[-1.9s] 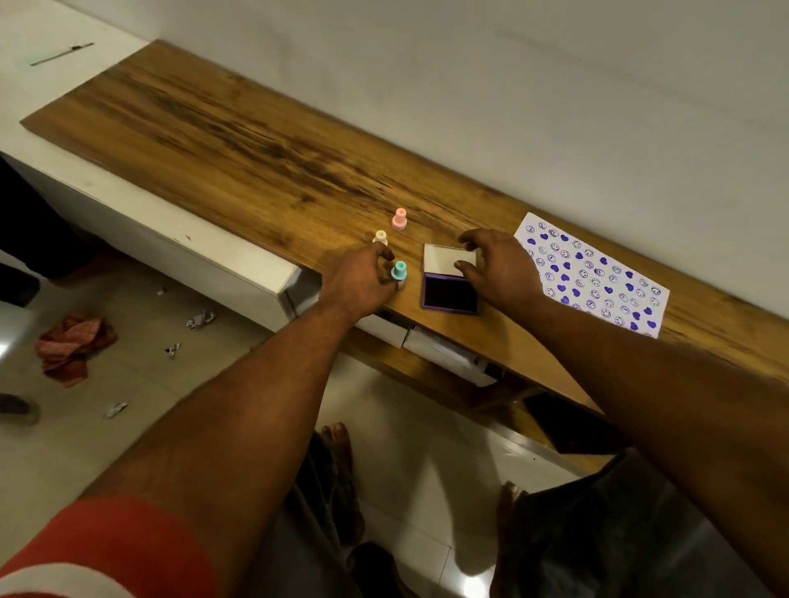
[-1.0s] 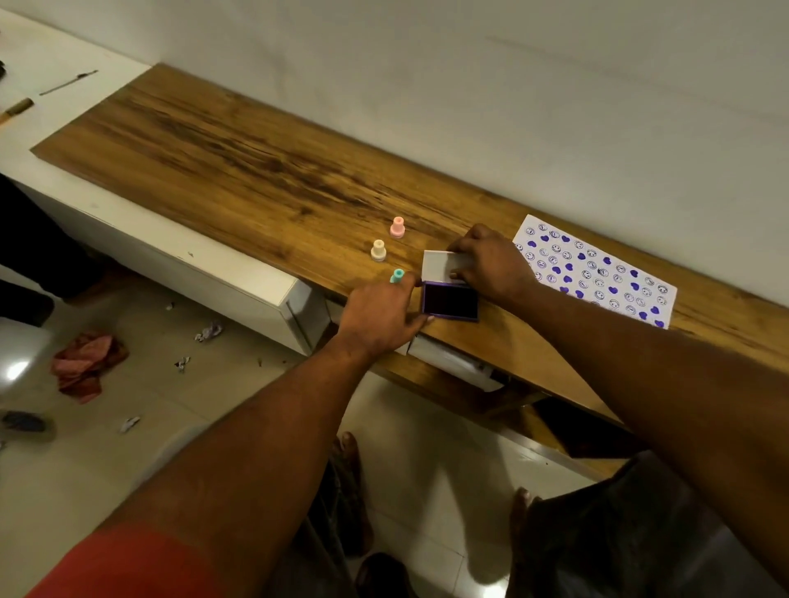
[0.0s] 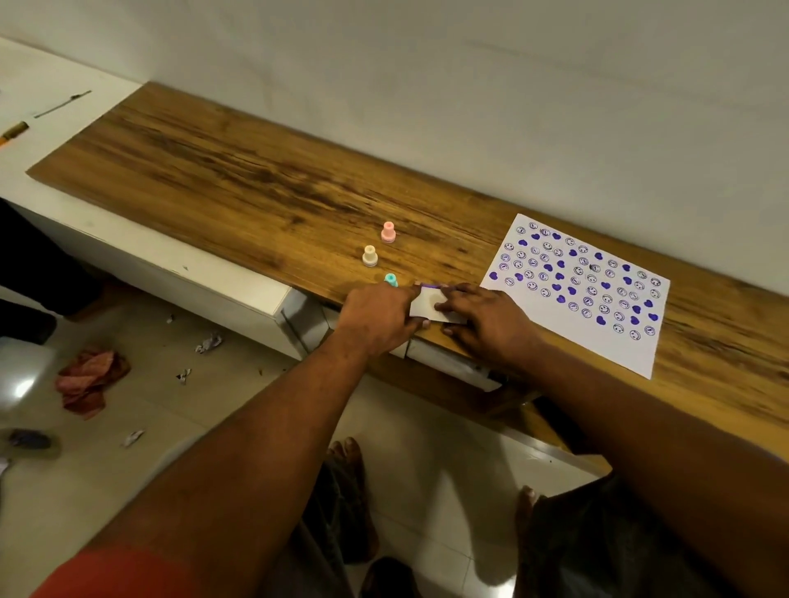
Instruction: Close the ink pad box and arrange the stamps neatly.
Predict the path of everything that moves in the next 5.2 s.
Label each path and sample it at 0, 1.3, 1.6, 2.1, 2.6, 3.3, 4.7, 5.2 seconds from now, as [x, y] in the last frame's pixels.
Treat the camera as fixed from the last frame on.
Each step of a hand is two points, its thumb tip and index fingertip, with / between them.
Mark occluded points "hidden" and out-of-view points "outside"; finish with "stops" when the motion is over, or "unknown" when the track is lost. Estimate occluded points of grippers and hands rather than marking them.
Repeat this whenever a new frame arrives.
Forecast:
purple ink pad box with white lid: [436, 303] [465, 304] [465, 305] [464, 304] [470, 304] [472, 299] [455, 243] [476, 218]
left hand: [427, 316]/[416, 277] [439, 328]/[432, 286] [443, 333]/[431, 287] [442, 331]/[432, 283] [450, 324]/[448, 283] [454, 325]/[436, 286] [433, 274]/[428, 256] [461, 261]/[446, 245]
right hand: [445, 328]/[436, 300] [471, 332]/[471, 294] [469, 332]/[471, 294] [471, 329]/[473, 292] [475, 330]/[477, 294] [466, 321]/[474, 286] [441, 274]/[459, 227] [462, 245]/[478, 208]

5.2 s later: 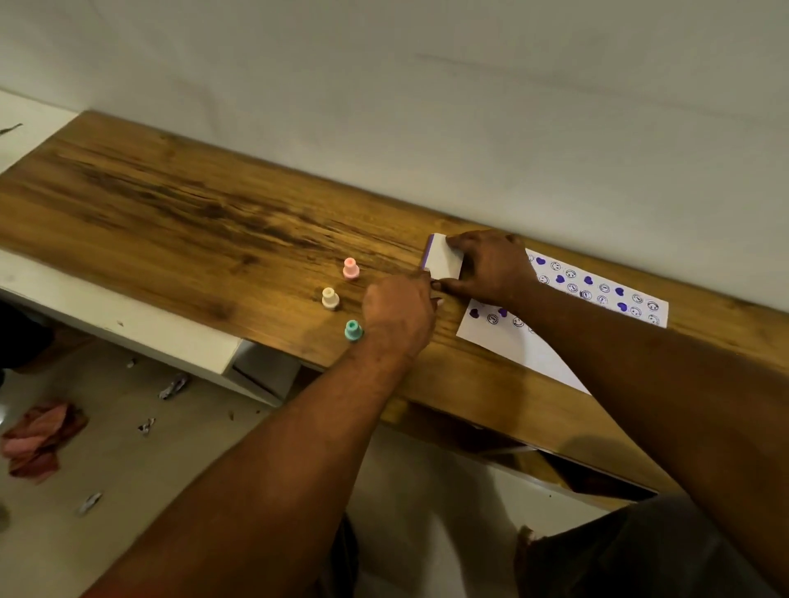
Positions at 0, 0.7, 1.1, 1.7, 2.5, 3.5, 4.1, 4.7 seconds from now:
purple ink pad box with white lid: [443, 258] [459, 245] stops
small pink stamp: [350, 268] [350, 268] [350, 268] [348, 269] [431, 216] stops
small cream stamp: [329, 297] [329, 297] [329, 297] [328, 300] [366, 272] [384, 272] [429, 230] [430, 231]
left hand: [432, 301]/[416, 283] [448, 308]/[428, 292] [441, 274]/[420, 256] [330, 312]/[311, 285] [372, 277]/[357, 267] [375, 280]/[378, 266] [356, 273]/[356, 254] [341, 276]/[343, 255]
right hand: [434, 282]/[451, 237] [449, 268]/[470, 223] [438, 247]/[470, 202] [340, 274]/[341, 250] [428, 216]/[433, 208] [382, 270]/[378, 256] [427, 231]/[434, 217] [345, 340]/[349, 308]

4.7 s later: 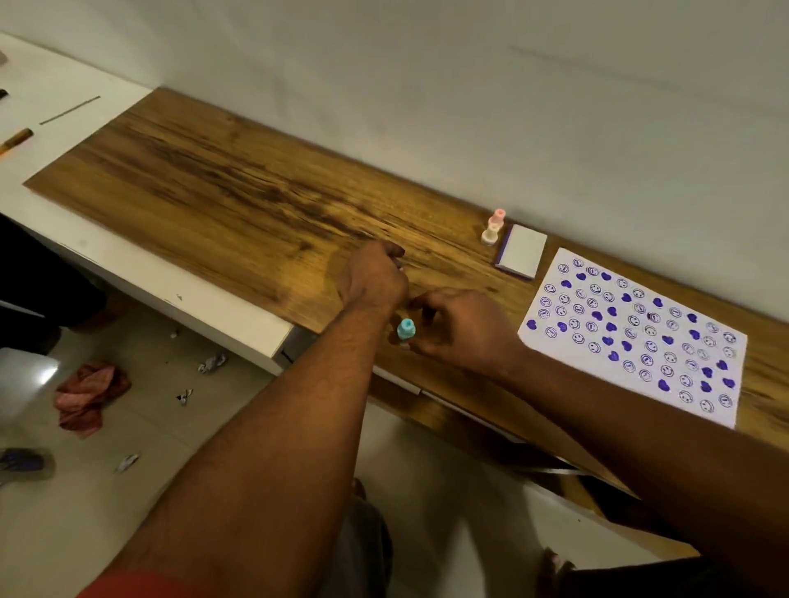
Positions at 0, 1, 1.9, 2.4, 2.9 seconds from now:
small blue stamp: [406, 328] [484, 247] [501, 250] stops
left hand: [398, 271]/[402, 249] [399, 268]/[398, 244] [545, 379]/[529, 327] [534, 370]/[521, 334] [533, 371]/[524, 339]
right hand: [403, 336]/[407, 305] [479, 248]/[493, 237] [783, 362]/[780, 347] [755, 356]/[753, 336] [757, 357]/[763, 333]

